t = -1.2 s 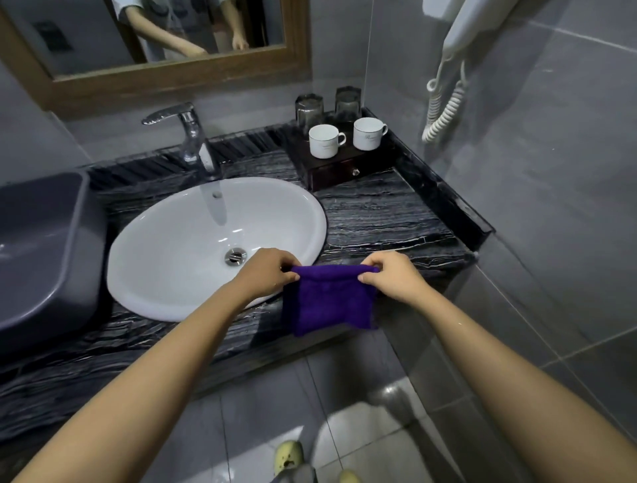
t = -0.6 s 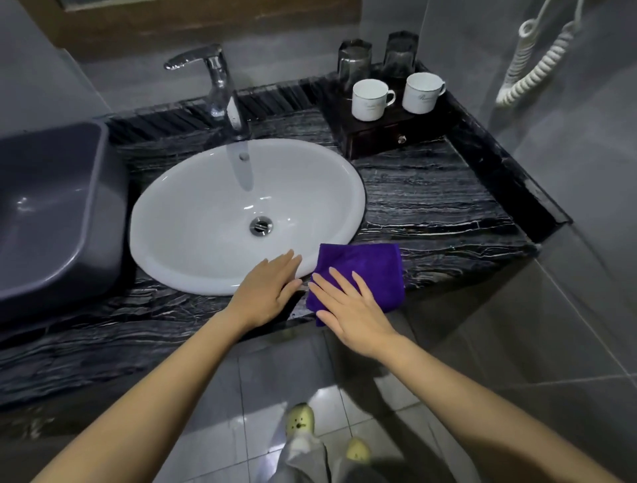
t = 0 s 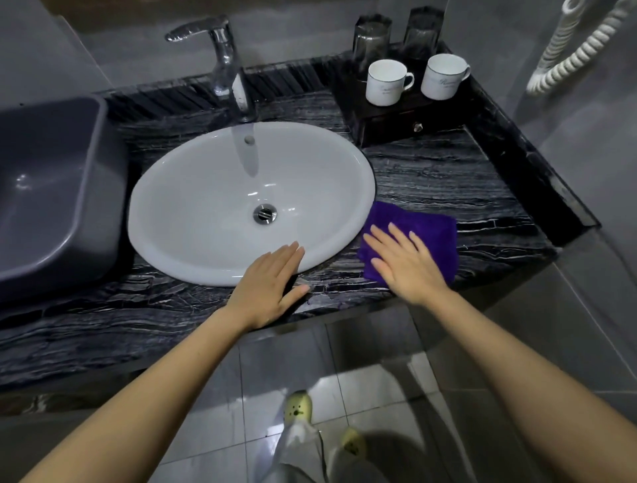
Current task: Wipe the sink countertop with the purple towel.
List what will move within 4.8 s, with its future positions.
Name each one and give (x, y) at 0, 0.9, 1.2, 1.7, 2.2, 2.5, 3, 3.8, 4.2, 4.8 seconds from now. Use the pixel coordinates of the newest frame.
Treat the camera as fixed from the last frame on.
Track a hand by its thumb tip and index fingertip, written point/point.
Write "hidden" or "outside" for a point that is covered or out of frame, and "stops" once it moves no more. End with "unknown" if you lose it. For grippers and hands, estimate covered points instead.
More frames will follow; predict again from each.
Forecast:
purple towel: (410, 245) (442, 223) (439, 220) (486, 196) (426, 166) (406, 173) (400, 161) (409, 203) (395, 249) (343, 289)
left hand: (307, 285)/(301, 247) (378, 225)/(366, 194) (383, 214)/(369, 184) (390, 214)/(372, 183) (393, 214)/(373, 182) (393, 215)/(374, 183) (394, 214)/(374, 180) (372, 236)/(354, 203) (309, 277)/(299, 236) (276, 288)/(278, 248)
right hand: (374, 258)/(367, 235) (409, 233)/(416, 207) (413, 232)/(412, 206) (452, 206)/(468, 177) (404, 165)/(403, 149) (385, 177)/(380, 159) (380, 168)/(373, 148) (385, 210)/(383, 184) (367, 252)/(369, 223) (309, 306)/(323, 281)

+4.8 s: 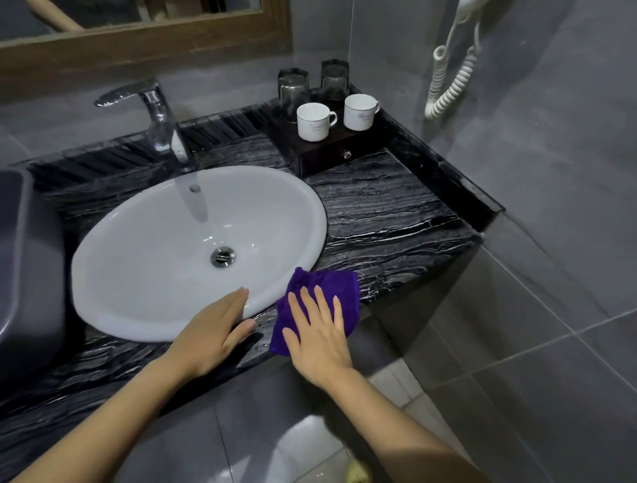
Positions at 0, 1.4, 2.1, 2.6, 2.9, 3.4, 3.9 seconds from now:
purple towel: (317, 310) (226, 369) (296, 287) (304, 312) (270, 327) (204, 364) (59, 424)
left hand: (255, 323)/(246, 285) (203, 360)/(196, 353) (272, 298)/(271, 294) (212, 319)/(205, 305) (204, 332)/(193, 310) (155, 381)/(161, 349) (19, 472)/(37, 437)
right hand: (289, 334)/(296, 308) (252, 329)/(241, 309) (330, 277)/(321, 267) (305, 327)/(312, 313) (264, 360)/(279, 331) (188, 399)/(210, 364) (49, 457)/(68, 402)

